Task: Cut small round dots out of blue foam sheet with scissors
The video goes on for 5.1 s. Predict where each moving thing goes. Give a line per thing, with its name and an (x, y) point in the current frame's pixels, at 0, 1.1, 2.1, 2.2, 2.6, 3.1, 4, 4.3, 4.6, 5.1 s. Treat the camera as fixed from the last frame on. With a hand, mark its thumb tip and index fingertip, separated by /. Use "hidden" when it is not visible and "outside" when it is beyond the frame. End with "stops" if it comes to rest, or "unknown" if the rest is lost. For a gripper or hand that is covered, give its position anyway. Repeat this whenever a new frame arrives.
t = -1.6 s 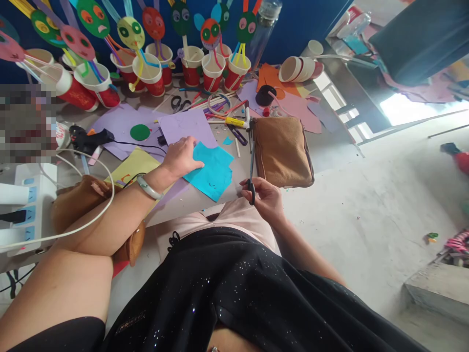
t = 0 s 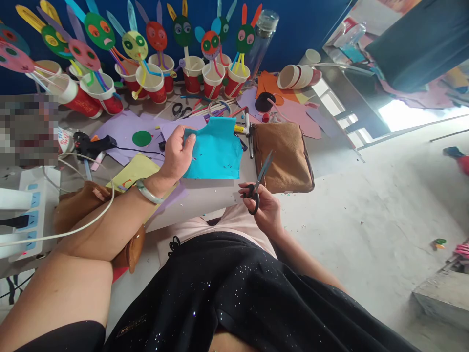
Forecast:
black-handled scissors: (258, 184) (236, 191) (234, 178) (234, 178) (234, 178) (233, 178) (231, 176) (232, 176) (232, 174) (231, 172)
large blue foam sheet: (213, 152) (205, 122) (209, 130) stops
left hand: (196, 132)/(194, 135) (169, 115)/(172, 115) (178, 121)/(180, 119) (178, 121)/(180, 118) (180, 121)/(181, 120) (180, 120)/(181, 122) (178, 121)/(179, 122) (178, 121)/(180, 121) (179, 121)/(181, 121) (182, 125)/(183, 121)
right hand: (243, 197)/(242, 193) (227, 208)/(230, 197) (229, 193)/(227, 186) (230, 193)/(228, 186) (230, 193)/(227, 189) (228, 194)/(226, 190) (224, 190)/(229, 193) (228, 190)/(229, 193) (228, 189)/(228, 189) (226, 187)/(228, 188)

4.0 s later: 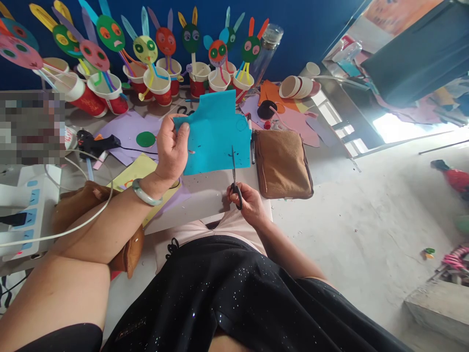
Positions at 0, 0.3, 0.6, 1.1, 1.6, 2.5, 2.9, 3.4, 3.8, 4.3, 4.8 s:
black-handled scissors: (234, 180) (235, 180) (236, 178) (235, 176) (237, 173) (238, 169) (238, 166) (239, 172) (239, 171) (239, 163) (238, 163)
large blue foam sheet: (215, 135) (216, 135) (216, 135) (217, 136) (218, 138) (219, 139) (217, 138) (216, 139) (215, 139) (215, 141) (214, 144)
left hand: (186, 124)/(186, 125) (186, 124)/(186, 124) (187, 124)/(187, 124) (190, 128)/(189, 124) (192, 129)/(191, 125) (193, 130)/(192, 125) (194, 127)/(193, 125) (195, 128)/(193, 124) (194, 128)/(193, 125) (195, 130)/(194, 126) (197, 132)/(195, 129)
right hand: (228, 193)/(232, 197) (232, 194)/(231, 196) (233, 193)/(231, 193) (231, 191)/(231, 192) (231, 188)/(230, 190) (232, 183)/(228, 184) (228, 177)/(230, 183) (231, 172)/(230, 179) (230, 171)/(229, 178) (231, 169)/(230, 175) (235, 170)/(232, 178)

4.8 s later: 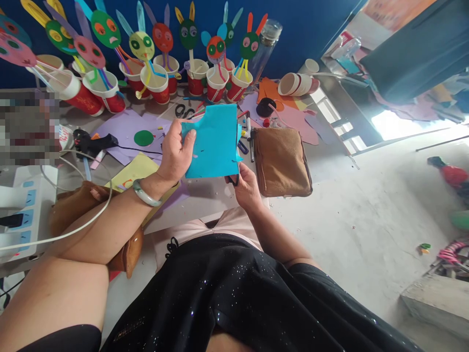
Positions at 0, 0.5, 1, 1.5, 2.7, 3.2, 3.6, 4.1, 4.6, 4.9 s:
black-handled scissors: (237, 161) (251, 151) (270, 112) (228, 137) hidden (210, 80) (299, 96) (222, 118) (208, 155) (204, 177)
large blue foam sheet: (213, 143) (208, 138) (210, 186) (208, 185) (211, 182) stops
small blue foam piece: hidden hidden (230, 150) (230, 153) hidden (199, 102) (285, 94) (206, 141) (181, 117) (175, 113)
left hand: (195, 131)/(193, 127) (191, 124)/(190, 125) (204, 169)/(208, 170) (205, 168)/(214, 169) (209, 167)/(209, 164) (209, 169)/(208, 155) (213, 163)/(210, 142) (207, 146)/(204, 144) (186, 128)/(183, 130) (182, 124)/(178, 126)
right hand: (234, 169)/(231, 176) (236, 160)/(243, 170) (255, 113)/(260, 118) (231, 145)/(235, 138) unknown

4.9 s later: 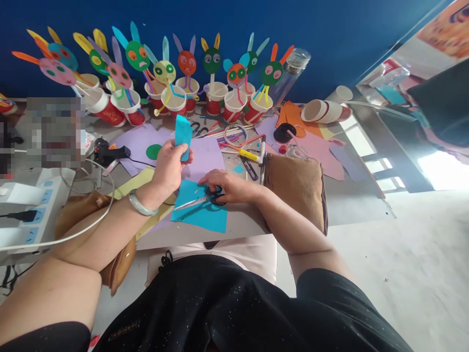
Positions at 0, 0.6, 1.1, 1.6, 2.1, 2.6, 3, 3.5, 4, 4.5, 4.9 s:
black-handled scissors: (204, 198) (217, 190) (246, 141) (244, 142) (244, 142) (231, 161) (228, 167) (225, 167) stops
small blue foam piece: (182, 136) (201, 148) (215, 167) (214, 168) (212, 165) (189, 132) (196, 142) (200, 146) stops
left hand: (189, 146)/(185, 147) (202, 158)/(199, 156) (216, 175)/(212, 173) (213, 159)/(209, 172) (213, 169)/(210, 171) (188, 139)/(189, 143) (195, 146)/(195, 151) (198, 151)/(198, 155) (199, 152)/(199, 157) stops
right hand: (215, 199)/(214, 195) (214, 196)/(223, 188) (225, 154)/(241, 155) (223, 154)/(241, 155) (224, 151)/(240, 154) (218, 175)/(233, 165) (216, 178)/(232, 172) stops

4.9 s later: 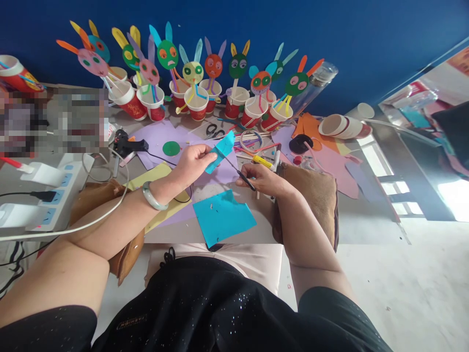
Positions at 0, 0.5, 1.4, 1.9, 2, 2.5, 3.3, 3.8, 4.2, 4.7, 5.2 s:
black-handled scissors: (239, 172) (239, 172) (238, 173) (272, 160) (271, 156) (253, 151) (259, 151) (237, 169) stops
small blue foam piece: (222, 150) (222, 150) (220, 159) (225, 175) (226, 182) (232, 170) (227, 157) (221, 149) (224, 153) stops
left hand: (218, 155)/(217, 160) (217, 155)/(216, 152) (217, 164)/(225, 154) (218, 184)/(230, 175) (219, 190)/(230, 182) (229, 176)/(230, 173) (232, 165)/(224, 165) (226, 155)/(220, 156) (228, 159)/(222, 161) (228, 160)/(223, 161) (228, 154)/(222, 160)
right hand: (231, 183)/(247, 180) (232, 185)/(247, 180) (235, 187)/(252, 180) (277, 180)/(271, 178) (276, 173)/(270, 174) (239, 160)/(243, 169) (242, 161)/(244, 168) (230, 184)/(233, 180) (228, 184)/(234, 182) stops

